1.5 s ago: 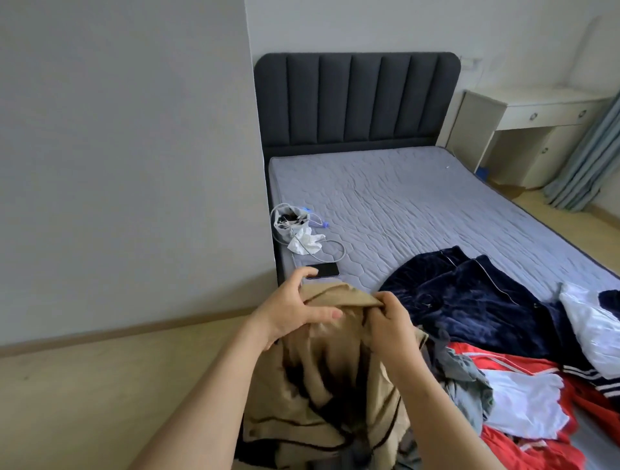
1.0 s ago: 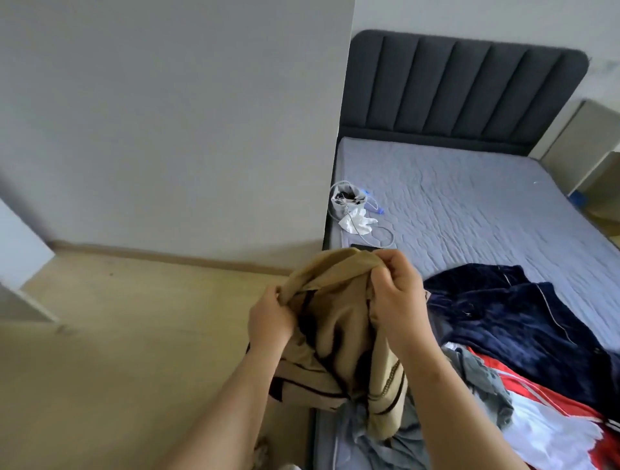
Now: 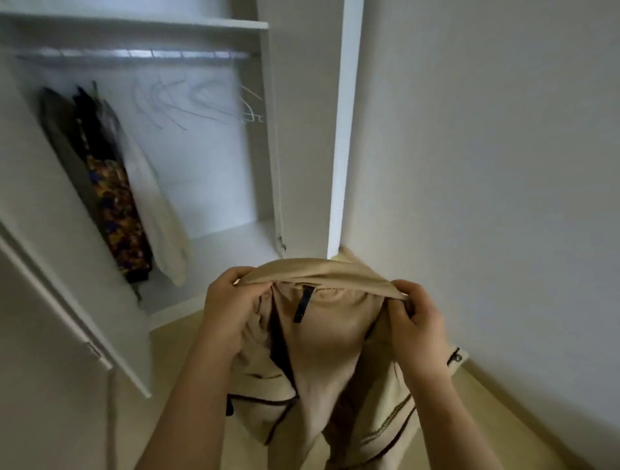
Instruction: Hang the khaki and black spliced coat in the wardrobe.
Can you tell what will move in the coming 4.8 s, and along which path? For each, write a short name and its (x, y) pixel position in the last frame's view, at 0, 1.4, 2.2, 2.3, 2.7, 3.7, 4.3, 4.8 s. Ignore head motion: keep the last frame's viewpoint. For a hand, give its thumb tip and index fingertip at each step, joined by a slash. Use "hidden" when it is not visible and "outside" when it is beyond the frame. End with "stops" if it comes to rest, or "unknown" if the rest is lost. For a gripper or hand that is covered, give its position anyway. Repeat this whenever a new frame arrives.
khaki and black coat: (325, 354) (153, 164) (130, 140) (132, 139) (136, 138) (154, 156) (201, 164) (227, 191)
white wire hanger: hidden (149, 101) (149, 101) (148, 100) (147, 88) (150, 112) (190, 144) (249, 152)
left hand: (270, 273)/(266, 270) (117, 136)/(125, 133) (84, 107)/(89, 106) (85, 106)/(90, 107) (92, 105)/(98, 109) (132, 122)/(135, 115) (184, 136)/(192, 125) (204, 140)/(206, 139)
right hand: (392, 295)/(382, 289) (172, 157)/(175, 156) (155, 113)/(160, 102) (153, 115)/(158, 108) (151, 98)/(150, 103) (189, 137)/(180, 130) (221, 157)/(217, 157) (261, 139)/(255, 138)

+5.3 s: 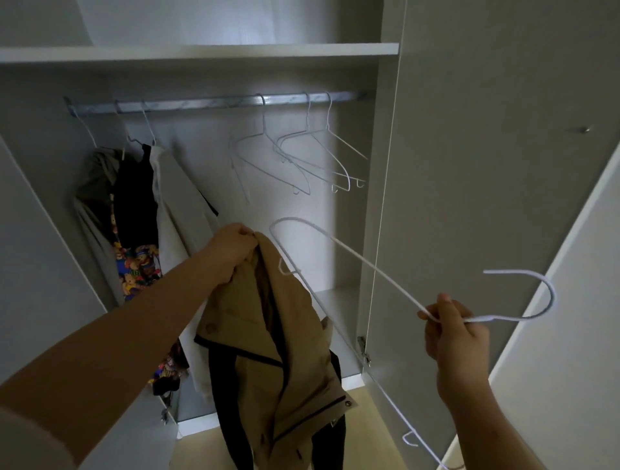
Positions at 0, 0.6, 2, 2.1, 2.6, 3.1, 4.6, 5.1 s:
khaki and black coat: (276, 354) (265, 370) (227, 360) (225, 357) (245, 364) (259, 363) (302, 367) (306, 363)
white wire hanger: (387, 325) (336, 335) (321, 271) (308, 266) (263, 303) (279, 273) (306, 293) (312, 290)
left hand: (255, 234)/(263, 239) (312, 276)/(320, 276) (220, 220)/(222, 200) (205, 220)/(210, 199) (199, 258)/(204, 254) (223, 235)/(213, 242) (256, 273)/(253, 240) (261, 266)/(265, 264)
right hand: (440, 295)/(421, 316) (344, 305)/(333, 334) (299, 347)/(303, 341) (306, 358)/(308, 349) (363, 295)/(361, 304) (339, 276)/(335, 285) (366, 293)/(363, 302) (361, 287)/(359, 298)

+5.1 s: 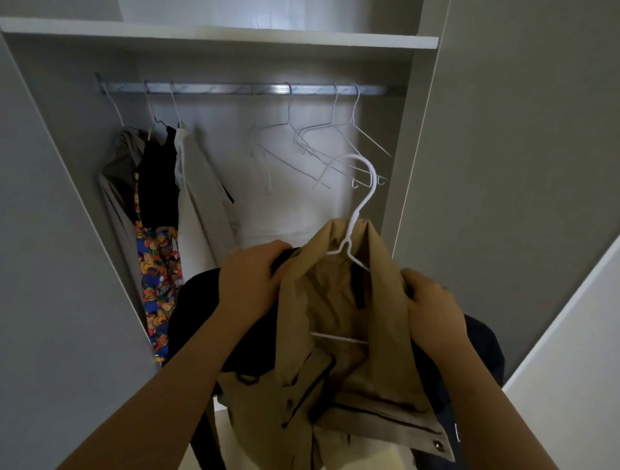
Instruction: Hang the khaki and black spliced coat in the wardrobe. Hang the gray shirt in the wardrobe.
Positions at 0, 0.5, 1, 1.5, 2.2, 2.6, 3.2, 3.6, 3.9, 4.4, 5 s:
khaki and black coat: (334, 354) (317, 349) (282, 282) (244, 220) (234, 195) (229, 200) (223, 210) (225, 222) (229, 232) stops
white wire hanger: (341, 281) (328, 275) (257, 205) (224, 135) (211, 110) (210, 107) (210, 107) (210, 107) (210, 107) hidden hidden
left hand: (296, 252)/(295, 251) (262, 256)/(265, 252) (211, 205)/(216, 206) (179, 155)/(184, 154) (184, 163)/(190, 147) (186, 163)/(181, 143) (171, 182)/(169, 164) (170, 204)/(173, 189) (190, 237)/(195, 231) (281, 373)/(285, 370) outside
right hand: (391, 282)/(387, 293) (369, 289)/(363, 304) (269, 235)/(270, 239) (227, 165)/(223, 166) (216, 144)/(212, 141) (212, 162)/(219, 147) (203, 167)/(206, 156) (202, 187)/(203, 181) (226, 221)/(230, 216) (311, 376)/(309, 369) outside

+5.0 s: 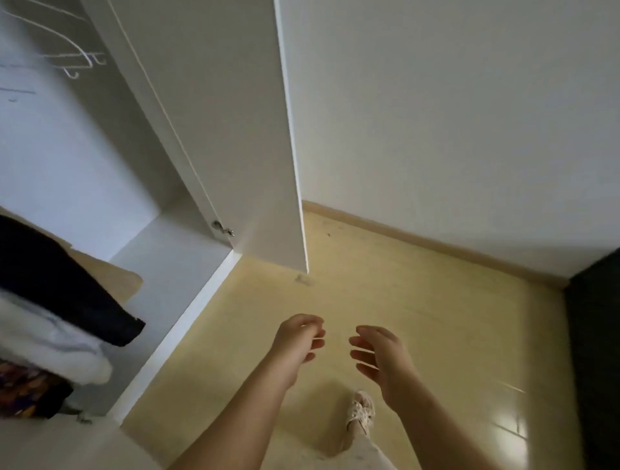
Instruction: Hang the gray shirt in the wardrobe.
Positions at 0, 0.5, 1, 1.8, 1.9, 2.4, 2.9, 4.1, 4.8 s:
left hand: (318, 320)/(325, 320) outside outside outside outside outside outside outside outside
right hand: (359, 332)/(353, 331) outside outside outside outside outside outside outside outside

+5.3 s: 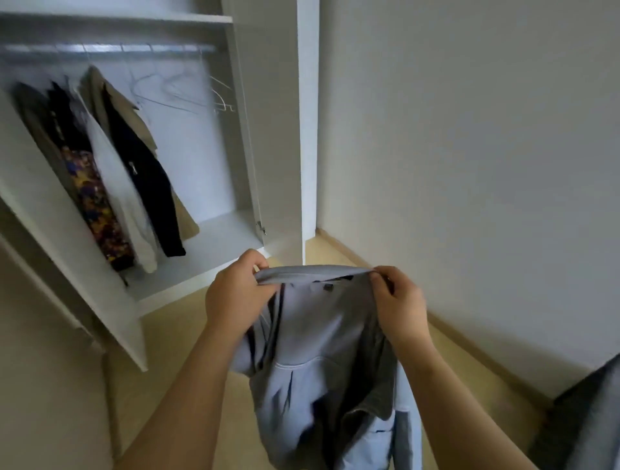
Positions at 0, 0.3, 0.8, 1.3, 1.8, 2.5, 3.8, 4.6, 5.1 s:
gray shirt: (325, 368) (249, 318) (206, 249) (212, 195) (178, 158) (151, 132) (139, 121) (143, 133) (168, 140)
white wire hanger: hidden hidden (140, 95) (140, 95) (140, 95) (140, 95) (138, 86) (145, 98) (167, 124)
left hand: (271, 277)/(263, 271) (228, 266)/(226, 263) (178, 202)/(174, 213) (178, 181)/(175, 183) (126, 148)/(127, 146) (108, 100)/(118, 97) (104, 97)/(112, 93) (121, 106)/(123, 101) unknown
right hand: (373, 273)/(363, 273) (291, 237)/(302, 258) (222, 220)/(226, 222) (220, 161)/(222, 166) (196, 123)/(199, 127) (166, 126)/(162, 123) (140, 89)/(142, 90) (156, 106)/(154, 106) (189, 135)/(187, 134)

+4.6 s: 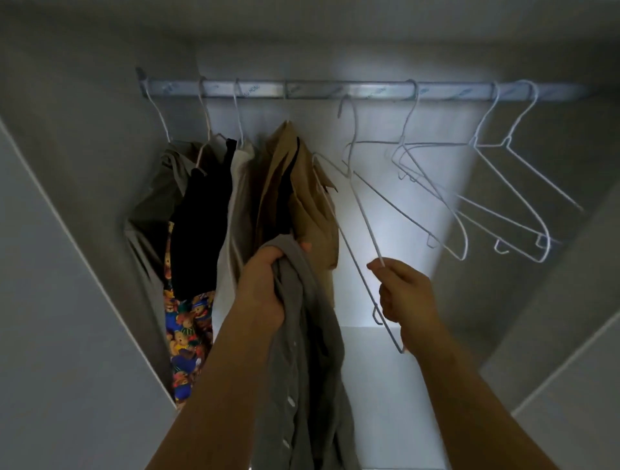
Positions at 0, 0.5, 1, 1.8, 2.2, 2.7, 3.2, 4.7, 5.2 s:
gray shirt: (305, 363) (369, 455) outside outside outside outside outside outside outside
white wire hanger: (354, 223) (384, 344) (467, 429) (495, 440) (503, 437) (469, 464) (487, 450) (483, 349) (382, 334)
right hand: (372, 260)/(366, 261) (452, 445)/(449, 456) outside (600, 420)/(574, 453) (619, 417)/(601, 462) (510, 405)/(483, 419) (545, 395)/(526, 434) (387, 413)/(371, 404) (433, 398)/(445, 426)

